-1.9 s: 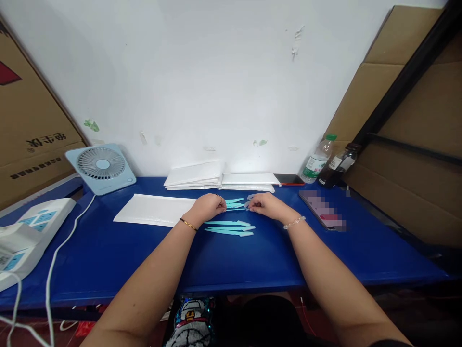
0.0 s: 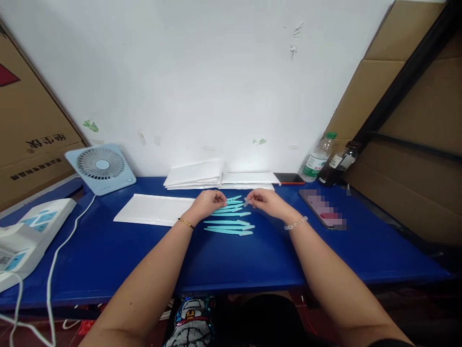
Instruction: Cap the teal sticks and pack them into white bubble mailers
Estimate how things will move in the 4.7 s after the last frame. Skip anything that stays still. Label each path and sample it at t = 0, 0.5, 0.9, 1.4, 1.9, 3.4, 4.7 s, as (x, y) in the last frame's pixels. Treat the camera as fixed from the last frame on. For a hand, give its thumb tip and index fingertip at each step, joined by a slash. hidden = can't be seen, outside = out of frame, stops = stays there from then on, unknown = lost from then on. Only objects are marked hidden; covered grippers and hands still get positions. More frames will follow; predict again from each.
right hand: (251, 203)/(248, 203) (243, 207)/(241, 207) (250, 205)/(247, 205) (246, 207)/(245, 209) stops

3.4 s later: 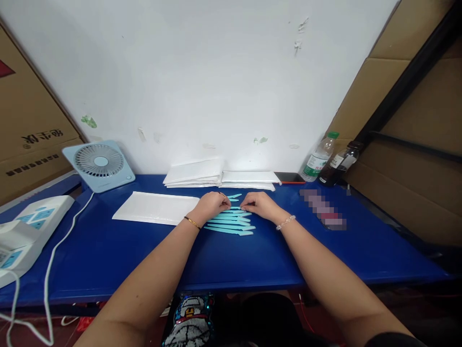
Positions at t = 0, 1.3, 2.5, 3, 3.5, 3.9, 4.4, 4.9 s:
bunch of teal sticks: (230, 218) (230, 218) (230, 218) (232, 218) (234, 218) (235, 205) (234, 210) (234, 202)
left hand: (228, 207)/(229, 207) (227, 205)/(229, 207) (223, 200)/(225, 201) (224, 230)/(229, 208) (228, 222)/(229, 218) (233, 211)/(227, 209) (228, 219)/(229, 208) (175, 231)/(190, 195)
right hand: (243, 207)/(241, 208) (243, 205)/(244, 206) (244, 201)/(243, 200) (238, 235)/(232, 206) (239, 223)/(236, 215) (240, 204)/(237, 187) (241, 211)/(238, 208) (242, 207)/(243, 210)

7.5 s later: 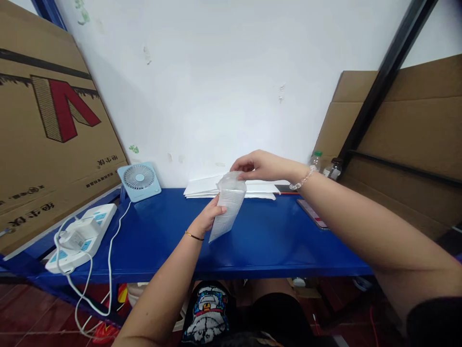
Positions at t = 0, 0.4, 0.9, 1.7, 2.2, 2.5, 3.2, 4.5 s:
white bubble mailer: (227, 206) (227, 206) (221, 228) (250, 185) (254, 185) stops
white bubble mailer: (205, 185) (205, 185) (205, 185) (205, 185) (210, 187) (222, 206) (224, 198) (174, 217)
bunch of teal sticks: hidden hidden hidden hidden hidden hidden (252, 213) (239, 215)
left hand: (227, 209)/(234, 193) (228, 209)/(231, 199) (236, 212)/(240, 213) (221, 200)/(222, 201) (209, 193)/(217, 196) (199, 193)/(205, 191) (214, 178)/(203, 171) (224, 213)/(224, 199)
right hand: (240, 181)/(231, 179) (234, 177)/(225, 176) (245, 194)/(239, 194) (252, 178)/(252, 172) (226, 181)/(228, 178) (245, 204)/(246, 200) (245, 225)/(241, 203) (247, 220)/(246, 216)

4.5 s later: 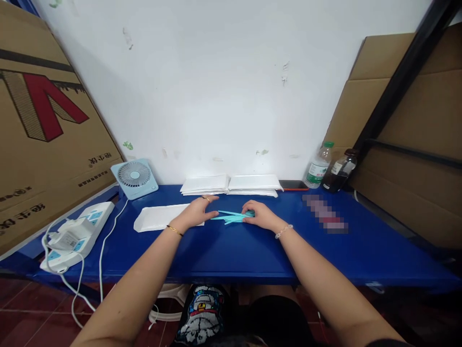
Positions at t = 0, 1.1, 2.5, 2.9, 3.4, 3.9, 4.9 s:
bunch of teal sticks: (233, 217) (242, 214) stops
left hand: (218, 213)/(219, 198) (228, 203)/(229, 199) (237, 211)/(235, 212) (230, 204)/(229, 201) (234, 208)/(231, 210) (236, 205)/(233, 206) (229, 203)/(228, 206)
right hand: (244, 221)/(243, 216) (260, 205)/(260, 204) (250, 209)/(253, 209) (257, 199)/(258, 197) (246, 207)/(248, 210) (259, 212)/(259, 209) (257, 198)/(260, 199)

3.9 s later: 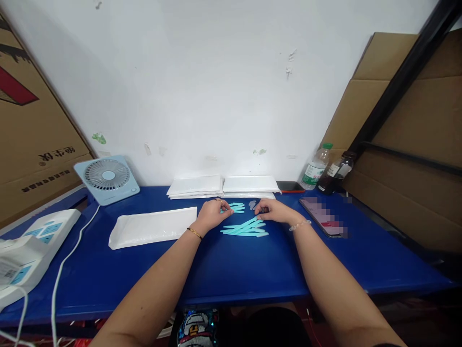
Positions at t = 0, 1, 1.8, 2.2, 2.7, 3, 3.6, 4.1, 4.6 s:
bunch of teal sticks: (244, 227) (244, 227) (244, 220) (239, 214) (240, 218) (238, 211) (232, 207) stops
left hand: (233, 211)/(228, 212) (224, 209)/(223, 212) (234, 214)/(232, 218) (221, 206)/(221, 209) (236, 222)/(234, 221) (227, 214)/(226, 216) (237, 227)/(234, 229) (235, 221)/(232, 222) (241, 233)/(238, 227)
right hand: (258, 218)/(257, 215) (255, 203)/(258, 204) (256, 212)/(258, 211) (258, 204)/(261, 204) (256, 225)/(258, 222) (258, 212)/(260, 212) (259, 226)/(259, 224) (253, 222)/(255, 220) (259, 207)/(260, 208)

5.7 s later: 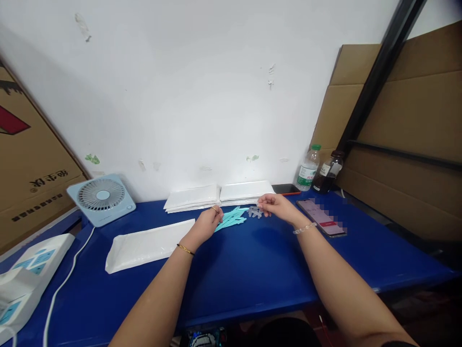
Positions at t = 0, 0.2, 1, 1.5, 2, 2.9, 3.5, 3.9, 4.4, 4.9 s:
left hand: (221, 214)/(221, 219) (222, 215)/(222, 221) (231, 230)/(229, 227) (222, 220)/(221, 225) (223, 219)/(222, 224) (223, 226)/(223, 229) (226, 224)/(226, 226) (224, 220)/(226, 222) (230, 227)/(229, 227) (218, 220)/(218, 222)
right hand: (258, 206)/(259, 206) (254, 211)/(252, 209) (256, 227)/(254, 226) (260, 215)/(258, 215) (256, 216)/(254, 218) (258, 219)/(256, 218) (260, 221)/(257, 222) (251, 208)/(252, 206) (254, 209)/(253, 209) (260, 216)/(261, 217)

